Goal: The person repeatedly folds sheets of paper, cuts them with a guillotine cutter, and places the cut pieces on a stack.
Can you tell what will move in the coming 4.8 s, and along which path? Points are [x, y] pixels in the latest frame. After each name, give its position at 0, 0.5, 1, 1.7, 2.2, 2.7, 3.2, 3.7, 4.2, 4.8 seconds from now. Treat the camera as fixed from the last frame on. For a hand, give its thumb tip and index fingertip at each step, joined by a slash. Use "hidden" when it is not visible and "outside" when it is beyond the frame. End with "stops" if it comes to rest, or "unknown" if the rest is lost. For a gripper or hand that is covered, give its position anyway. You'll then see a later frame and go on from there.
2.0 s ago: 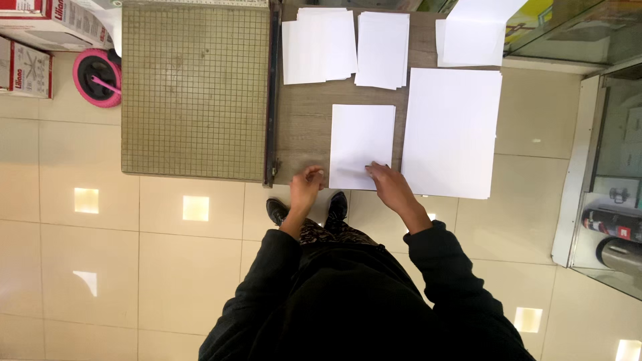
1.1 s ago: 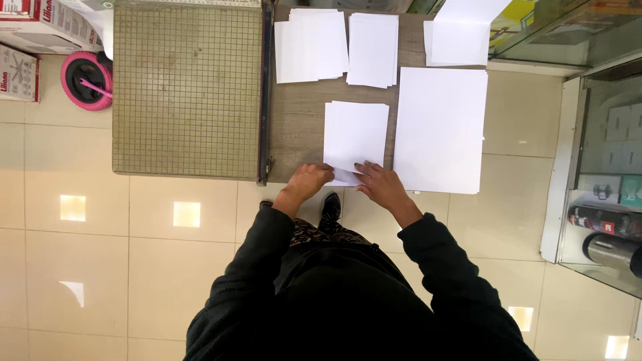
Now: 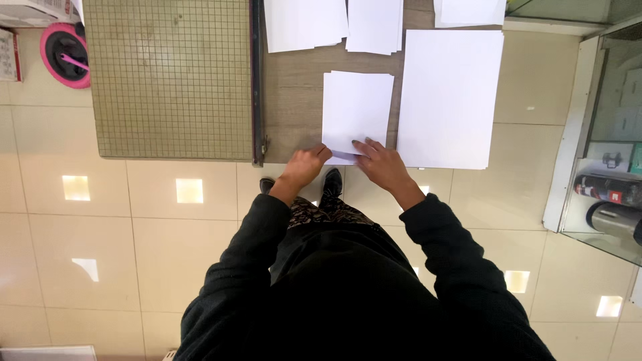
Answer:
white paper sheets: [357, 116] [348, 97] [197, 53] [167, 60] [154, 54] [219, 22] outside outside outside outside
left hand: [328, 158]/[328, 156] [321, 121]/[263, 70] [140, 72]/[133, 59] [117, 69]/[113, 56] [103, 53]/[107, 54] [161, 9]/[169, 15] outside [201, 25]/outside [200, 25]/outside [209, 24]/outside
right hand: [357, 162]/[358, 156] [408, 123]/[406, 103] [257, 61]/[258, 50] [221, 75]/[219, 64] [233, 73]/[236, 56] [277, 48]/[287, 51] [288, 14]/[297, 9] [292, 10]/outside [295, 11]/outside [301, 7]/outside

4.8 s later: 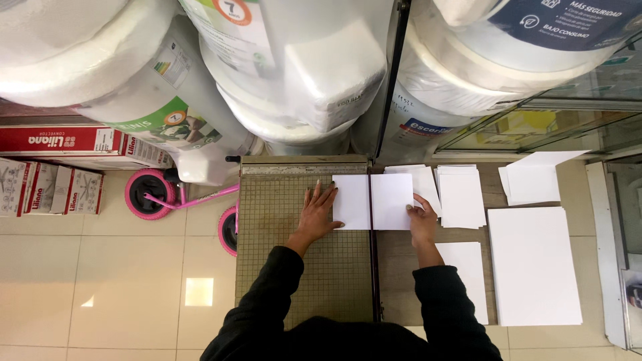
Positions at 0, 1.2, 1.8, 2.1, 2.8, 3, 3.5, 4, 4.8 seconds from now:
right hand: [409, 207]/[415, 193] [411, 208]/[416, 194] [414, 173]/[425, 162] [389, 166]/[423, 148] [388, 173]/[424, 146] [390, 173]/[425, 145] [396, 161]/[424, 144] [383, 264]/[382, 242] [383, 245]/[392, 226]

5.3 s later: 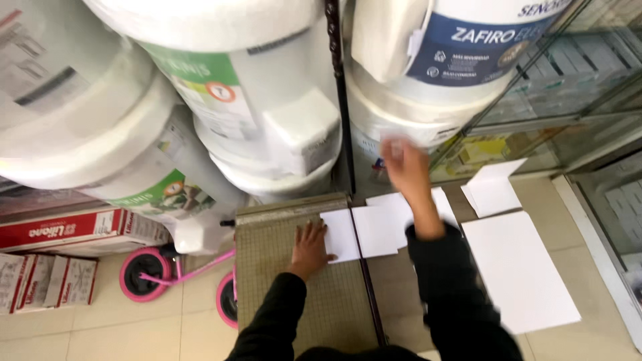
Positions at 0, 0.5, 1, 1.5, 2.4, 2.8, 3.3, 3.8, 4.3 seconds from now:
white paper sheets: [358, 234] [355, 232] [357, 236] [342, 240] [340, 235] [342, 233] [382, 227] stops
small white paper pieces: hidden hidden hidden [372, 237] [372, 237] [372, 237] [435, 217] [446, 210] [446, 211]
black guillotine blade arm: [341, 90] [352, 124] [381, 298] [371, 288] [357, 178] [350, 125] stops
left hand: [336, 256]/[326, 225] [334, 259]/[326, 228] [335, 261]/[326, 231] [337, 264]/[326, 232] [337, 257]/[327, 227] [339, 254]/[329, 225] [385, 245]/[375, 222] [420, 251]/[392, 231] [410, 251]/[378, 231]
right hand: [384, 153]/[385, 152] [351, 84]/[355, 80] outside outside unknown

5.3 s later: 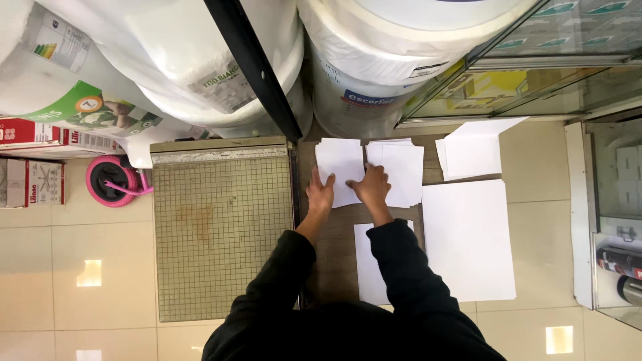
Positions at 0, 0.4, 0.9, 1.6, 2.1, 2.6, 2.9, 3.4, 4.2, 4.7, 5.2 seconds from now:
stack of small white papers: [340, 171] [341, 175] [334, 174] [334, 176] [335, 172] [342, 187] [352, 173] [393, 176] stops
left hand: [334, 175]/[314, 165] [349, 155]/[337, 133] [317, 161]/[310, 172] [337, 174]/[314, 171] [333, 181]/[319, 167] [338, 194]/[317, 184] [350, 186]/[335, 168] [398, 179]/[371, 162] [397, 178]/[373, 165] [395, 181]/[371, 164] [394, 183]/[370, 164]
right hand: [348, 184]/[366, 166] [349, 210]/[361, 169] [337, 172]/[360, 168] [337, 177]/[352, 170] [341, 180]/[357, 165] [344, 189]/[358, 174] [367, 190]/[381, 171] [405, 179]/[422, 173] [400, 178]/[418, 168] [397, 172]/[412, 159] [396, 173]/[410, 156]

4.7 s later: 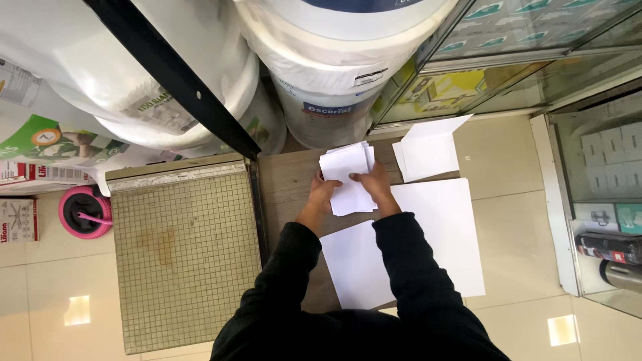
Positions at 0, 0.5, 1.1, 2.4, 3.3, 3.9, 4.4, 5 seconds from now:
stack of small white papers: [347, 179] [348, 181] [359, 175] [335, 164] [352, 164] stops
stack of small white papers: [351, 179] [351, 181] [359, 172] [335, 161] [352, 164] stops
stack of medium white sheets: [357, 266] [357, 266] [357, 266] [357, 266] [357, 266] [349, 244] [348, 250] [349, 262]
left hand: [347, 186]/[326, 171] [347, 187]/[325, 171] [352, 184]/[334, 167] [335, 178]/[310, 166] [317, 217]/[301, 197] [305, 288]/[306, 281] [306, 284]/[311, 283] [323, 284]/[316, 270]
right hand: [348, 177]/[365, 162] [348, 177]/[362, 160] [361, 179]/[369, 169] [342, 180]/[359, 160] [371, 218]/[382, 191] [359, 315]/[345, 284] [356, 294]/[351, 290] [356, 280]/[382, 263]

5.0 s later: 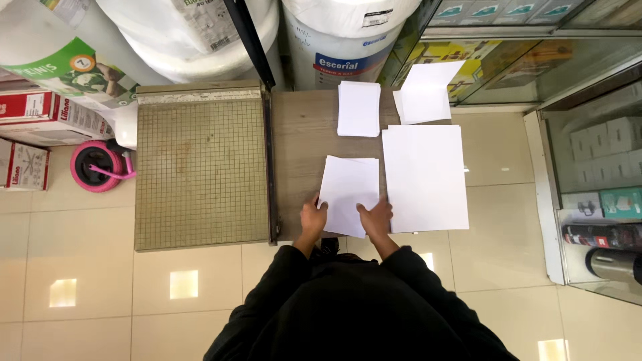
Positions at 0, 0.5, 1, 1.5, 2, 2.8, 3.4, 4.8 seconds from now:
stack of medium white sheets: [350, 196] [335, 188] [335, 185] [326, 170] stops
left hand: [327, 203]/[320, 195] [313, 197]/[307, 188] [320, 198]/[312, 189] [327, 190]/[325, 182] [340, 191]/[332, 178] stops
right hand: [357, 205]/[380, 195] [347, 190]/[362, 183] [352, 193]/[365, 183] [330, 189]/[340, 181] [338, 181]/[337, 180] [340, 184]/[339, 180] [340, 183]/[343, 164] [344, 182]/[344, 166]

